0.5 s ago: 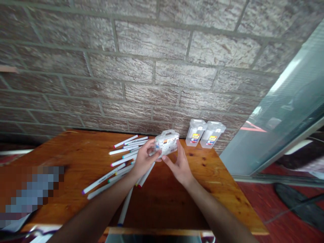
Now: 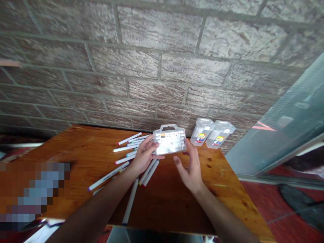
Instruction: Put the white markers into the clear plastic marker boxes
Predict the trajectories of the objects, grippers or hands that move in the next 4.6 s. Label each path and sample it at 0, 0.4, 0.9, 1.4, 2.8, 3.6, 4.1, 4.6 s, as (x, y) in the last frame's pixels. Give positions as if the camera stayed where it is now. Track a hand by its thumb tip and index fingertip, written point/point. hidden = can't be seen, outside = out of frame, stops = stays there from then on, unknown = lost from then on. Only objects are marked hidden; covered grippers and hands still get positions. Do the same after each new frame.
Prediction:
clear marker case with handle: (170, 141) (169, 143) (170, 144) (171, 145) (168, 141) (209, 147) (212, 149) (211, 150)
left hand: (161, 144)/(159, 134) (158, 142)/(159, 135) (158, 143)/(161, 137) (159, 144)/(162, 137) (175, 148)/(173, 143) (204, 151)/(201, 142) (203, 152)/(204, 146) (202, 156)/(201, 149)
right hand: (176, 157)/(185, 140) (178, 159)/(184, 141) (180, 158)/(185, 142) (180, 156)/(187, 140) (171, 163)/(170, 150) (222, 152)/(219, 148) (224, 154)/(221, 149) (221, 156)/(220, 150)

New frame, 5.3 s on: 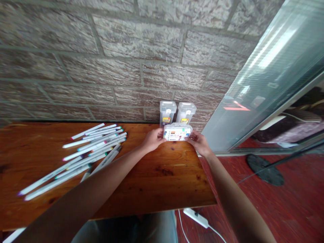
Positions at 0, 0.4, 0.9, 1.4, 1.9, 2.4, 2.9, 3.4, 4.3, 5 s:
tall clear flip-lid marker box: (167, 114) (167, 114) (167, 114) (167, 114) (167, 114) (167, 114) (165, 117) (145, 116) (130, 151) (131, 152)
left hand: (167, 140)/(167, 135) (164, 143)/(164, 134) (151, 138)/(150, 138) (120, 141)/(112, 147) (118, 144)/(106, 149) (122, 145)/(112, 151) (119, 140)/(120, 146) (122, 140)/(121, 130) (128, 155)/(135, 145) (130, 156)/(136, 146)
right hand: (185, 138)/(186, 134) (186, 138)/(188, 132) (197, 137)/(198, 138) (121, 161)/(128, 167) (130, 150)/(139, 156) (134, 140)/(138, 147) (159, 104)/(169, 97) (140, 105)/(151, 101) (134, 141)/(130, 130) (134, 141)/(132, 140)

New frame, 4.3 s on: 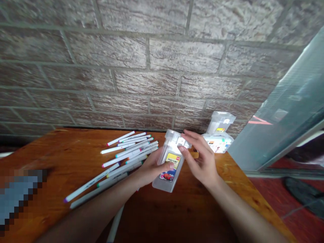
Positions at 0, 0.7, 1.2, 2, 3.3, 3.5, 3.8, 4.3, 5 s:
tall clear flip-lid marker box: (171, 161) (172, 162) (171, 163) (170, 162) (171, 164) (170, 164) (170, 166) (172, 167) (178, 168)
left hand: (176, 164)/(177, 154) (178, 166)/(177, 156) (176, 165)/(178, 154) (173, 161)/(176, 151) (176, 165)/(174, 159) (176, 165)/(175, 158) (176, 166)/(173, 159) (177, 171)/(173, 161) (179, 187)/(177, 168)
right hand: (182, 149)/(181, 136) (182, 149)/(181, 147) (184, 154)/(184, 141) (175, 161)/(180, 137) (185, 154)/(179, 141) (185, 154)/(179, 141) (189, 152)/(181, 141) (196, 148)/(183, 141) (204, 131)/(188, 138)

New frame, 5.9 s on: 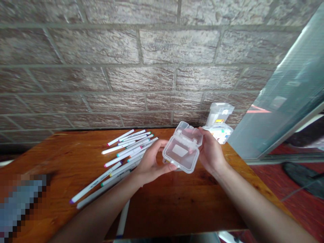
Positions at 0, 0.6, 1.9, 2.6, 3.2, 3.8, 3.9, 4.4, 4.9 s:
tall clear flip-lid marker box: (181, 151) (177, 140) (162, 135) (163, 142) (168, 152) (171, 155) (172, 155) stops
left hand: (178, 165)/(174, 147) (170, 147)/(163, 144) (156, 135)/(156, 132) (152, 135)/(155, 131) (160, 142)/(165, 139) (166, 147)/(171, 143) stops
right hand: (197, 128)/(187, 131) (198, 128)/(189, 127) (185, 135)/(184, 138) (178, 149)/(184, 160) (175, 172)/(182, 177) (176, 179)/(175, 173) (176, 178)/(173, 172) (180, 183)/(180, 176) (184, 188)/(187, 180)

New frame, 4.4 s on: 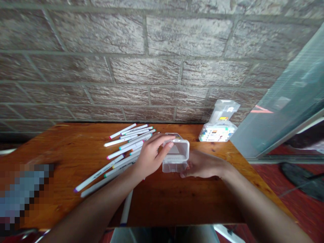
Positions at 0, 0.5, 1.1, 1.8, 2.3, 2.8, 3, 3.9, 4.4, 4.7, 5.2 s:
left hand: (171, 143)/(176, 139) (170, 143)/(176, 139) (158, 138)/(165, 135) (159, 143)/(169, 137) (159, 143)/(169, 138) stops
right hand: (182, 177)/(182, 171) (186, 182)/(189, 175) (187, 162)/(187, 155) (181, 154)/(174, 137) (181, 151)/(173, 138) (183, 150)/(176, 136) (183, 150)/(176, 136) (183, 150)/(174, 139) stops

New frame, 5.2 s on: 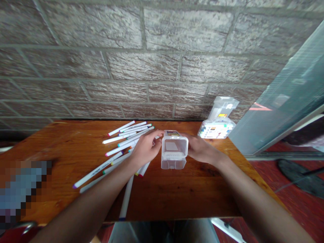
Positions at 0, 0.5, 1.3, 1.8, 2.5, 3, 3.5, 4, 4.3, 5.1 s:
white marker with blue end: (127, 195) (127, 195) (127, 195) (127, 195) (127, 195) (127, 195) (127, 195) (126, 192) (128, 176) (127, 175)
white marker with yellow end: hidden hidden (144, 160) (144, 160) (144, 160) (144, 160) (144, 160) (144, 160) (144, 160) (150, 156)
left hand: (158, 141)/(166, 136) (158, 141)/(166, 136) (155, 135)/(161, 128) (141, 109)/(145, 100) (133, 85)/(139, 88) (146, 128)/(142, 134) (147, 137)/(145, 142) (129, 194)/(119, 193) (128, 177)/(123, 181) (142, 162)/(140, 164)
right hand: (182, 147)/(172, 137) (182, 148)/(172, 137) (182, 148)/(172, 139) (182, 147)/(173, 136) (185, 142)/(179, 139) (186, 140)/(182, 137) (186, 139)/(183, 137) (184, 139)/(182, 137) stops

